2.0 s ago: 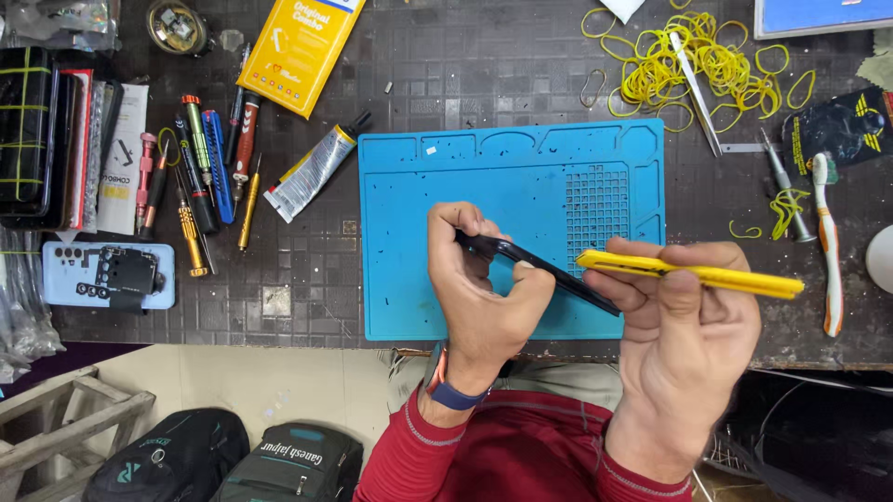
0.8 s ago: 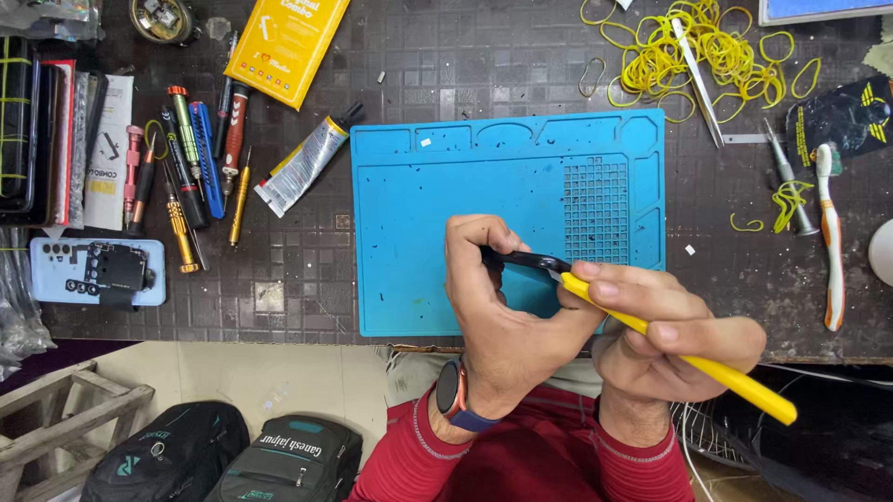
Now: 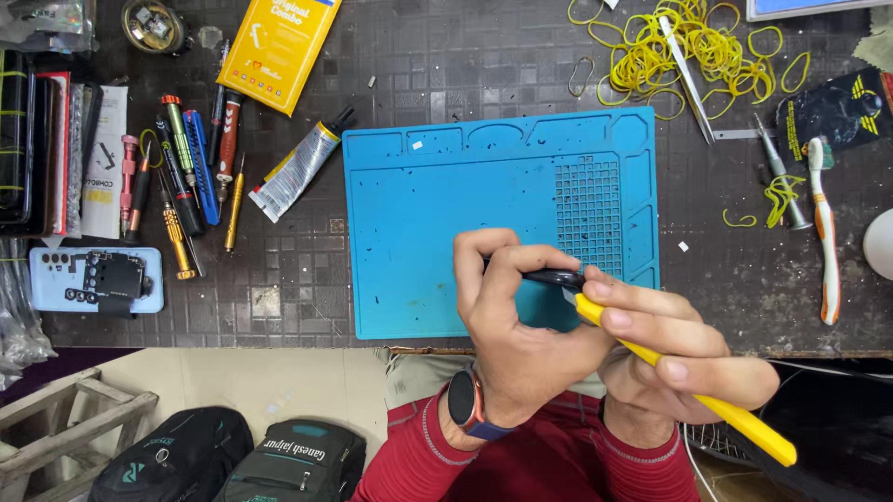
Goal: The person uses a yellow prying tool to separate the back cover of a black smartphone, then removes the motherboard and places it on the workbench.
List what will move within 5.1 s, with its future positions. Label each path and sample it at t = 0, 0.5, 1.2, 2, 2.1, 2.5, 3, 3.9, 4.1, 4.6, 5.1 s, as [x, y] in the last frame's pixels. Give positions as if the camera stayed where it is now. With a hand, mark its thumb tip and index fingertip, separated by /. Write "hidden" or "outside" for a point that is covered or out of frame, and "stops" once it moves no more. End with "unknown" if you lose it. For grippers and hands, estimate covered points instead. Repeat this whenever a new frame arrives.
black smartphone: [550, 279] [549, 276] [561, 285] [562, 289] [553, 289] [563, 295] [568, 298] [496, 190] [550, 236] [585, 249] [585, 249]
yellow utility knife: [681, 376] [685, 377] [662, 416] [646, 413] [693, 394] [743, 351] [751, 331] [732, 249] [764, 334] [744, 374] [724, 384]
left hand: [594, 291]/[562, 268] [600, 285]/[562, 264] [612, 297]/[571, 276] [607, 300]/[570, 280] [598, 296]/[568, 279] [595, 303]/[576, 285] [605, 315]/[593, 282] [522, 208]/[487, 147] [582, 265]/[566, 195] [615, 279]/[594, 218] [613, 272]/[590, 222]
right hand: [626, 367]/[679, 346] [648, 355]/[685, 339] [586, 370]/[666, 392] [564, 365]/[646, 399] [631, 355]/[685, 360] [701, 343]/[718, 324] [726, 340]/[729, 330] [713, 245]/[711, 227] [737, 328]/[752, 300] [723, 365]/[737, 341] [691, 367]/[732, 349]

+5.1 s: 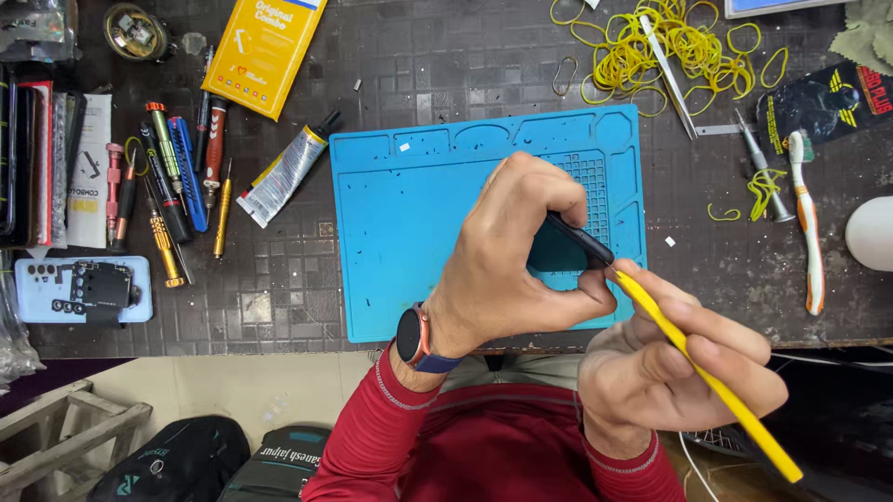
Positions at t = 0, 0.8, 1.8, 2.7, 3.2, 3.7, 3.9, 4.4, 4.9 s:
black smartphone: [568, 245] [553, 251] [552, 249] [543, 254] [519, 239] [496, 222] [499, 221] [495, 226] [497, 234]
yellow utility knife: [706, 374] [694, 382] [602, 367] [595, 370] [751, 269] [692, 190] [688, 205] stops
left hand: [597, 267]/[571, 218] [591, 266]/[545, 223] [597, 267]/[547, 219] [581, 266]/[534, 225] [557, 244]/[502, 203] [461, 181]/[419, 147] [459, 176]/[428, 144] [475, 188]/[450, 131] [468, 200]/[465, 142]
right hand: [675, 358]/[715, 339] [648, 335]/[694, 334] [581, 296]/[608, 348] [565, 324]/[584, 371] [709, 273]/[743, 238] [681, 224]/[731, 185] [597, 276]/[599, 236] [560, 300]/[547, 258] [558, 301]/[548, 259]

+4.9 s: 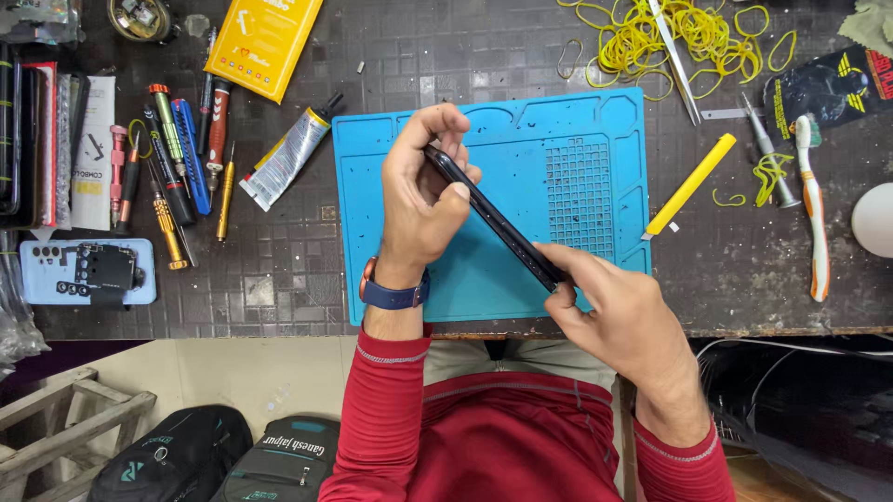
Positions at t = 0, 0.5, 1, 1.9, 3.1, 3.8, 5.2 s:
black smartphone: [497, 219] [498, 207] [489, 200] [493, 196] [568, 182] [540, 217] [551, 233]
yellow utility knife: [691, 185] [691, 185] [691, 185] [691, 185] [691, 185] [726, 174] [724, 131]
left hand: [467, 184]/[465, 125] [531, 214]/[431, 144] [476, 176]/[479, 151] [487, 179]/[489, 154] [545, 190]/[576, 112] [543, 235]/[554, 175] [565, 227]/[569, 168]
right hand: [557, 288]/[547, 245] [578, 274]/[570, 234] [554, 284]/[547, 245] [543, 289]/[546, 255] [587, 241]/[581, 236] [662, 221]/[678, 204] [583, 282]/[598, 250]

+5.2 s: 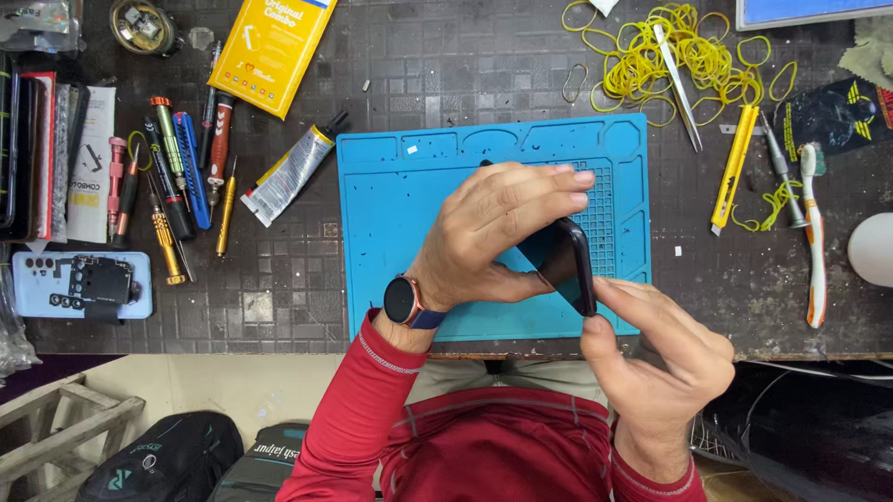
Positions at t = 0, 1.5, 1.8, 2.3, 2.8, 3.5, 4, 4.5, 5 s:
black smartphone: [558, 258] [567, 275] [573, 280] [591, 310] [570, 249] [521, 217] [508, 238] [524, 275] [532, 279]
left hand: [572, 251]/[579, 198] [576, 269]/[599, 235] [576, 277]/[604, 239] [590, 281]/[634, 269] [586, 235]/[561, 156] [512, 244]/[480, 138] [526, 303]/[494, 189] [510, 328]/[531, 211] [516, 324]/[557, 203]
right hand: [588, 307]/[604, 276] [589, 323]/[612, 286] [588, 332]/[615, 308] [618, 298]/[627, 289] [591, 288]/[620, 291] [536, 257]/[570, 257] [549, 319]/[597, 264] [512, 306]/[538, 258] [509, 303]/[543, 261]

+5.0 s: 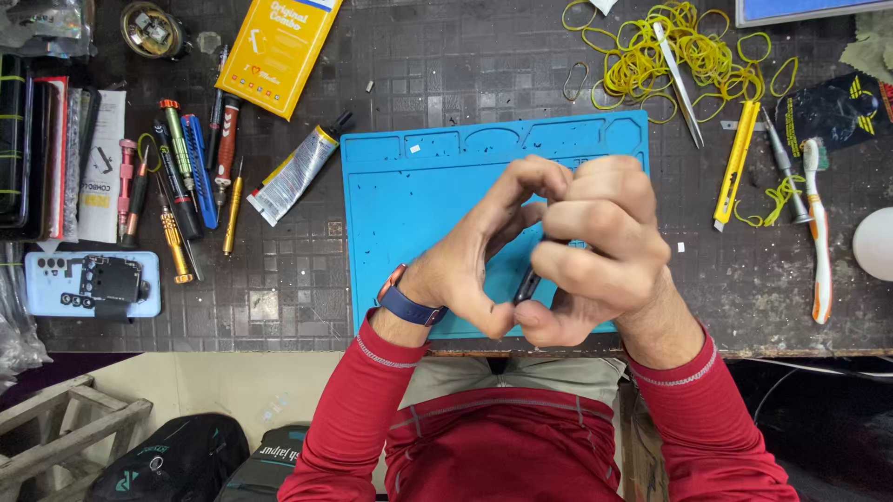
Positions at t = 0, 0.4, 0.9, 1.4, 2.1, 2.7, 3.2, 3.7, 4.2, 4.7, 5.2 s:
black smartphone: [532, 276] [538, 283] [562, 250] [551, 244] [574, 250] [568, 252] [598, 240] [581, 224] [595, 223] [591, 229] [608, 219]
left hand: [517, 321]/[555, 201] [531, 326]/[559, 204] [569, 288]/[589, 201] [533, 286]/[585, 199] [564, 299]/[604, 211] [562, 293]/[596, 205] [554, 263]/[597, 197] [580, 244]/[605, 200] [591, 235]/[608, 204] [584, 238]/[602, 207] [569, 240]/[592, 229]
right hand: [509, 300]/[542, 258] [503, 308]/[547, 256] [548, 250]/[587, 227] [565, 237]/[576, 226] [595, 253]/[598, 237] [583, 272]/[593, 234] [563, 230]/[608, 219] [636, 176]/[656, 181] [638, 176]/[663, 177] [618, 175]/[651, 175] [611, 186]/[638, 183]

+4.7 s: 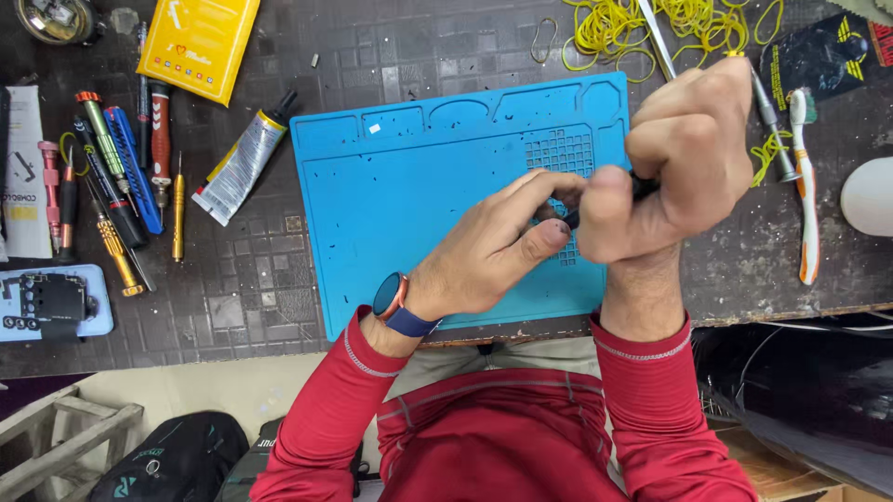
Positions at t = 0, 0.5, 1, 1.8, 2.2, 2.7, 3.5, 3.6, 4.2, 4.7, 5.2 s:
black smartphone: [572, 218] [591, 203] [536, 232] [554, 187] [499, 255] [436, 200] [441, 216] [444, 217] [471, 200] [371, 163] [392, 174]
left hand: [564, 230]/[584, 188] [548, 231]/[574, 211] [517, 209]/[564, 221] [537, 299]/[572, 154] [543, 332]/[535, 165] [379, 293]/[387, 166] [414, 272]/[424, 221] [425, 267]/[427, 217] [460, 248]/[461, 195] [250, 142]/[286, 90] [292, 110]/[316, 76]
right hand: [599, 157]/[637, 153] [592, 165]/[622, 161] [536, 162]/[569, 164] [645, 88]/[654, 102] [566, 125]/[571, 147] [486, 123]/[479, 166] [502, 116]/[483, 160] [507, 113]/[485, 158] [515, 91]/[496, 149] [474, 240]/[440, 196] [476, 235]/[445, 197]

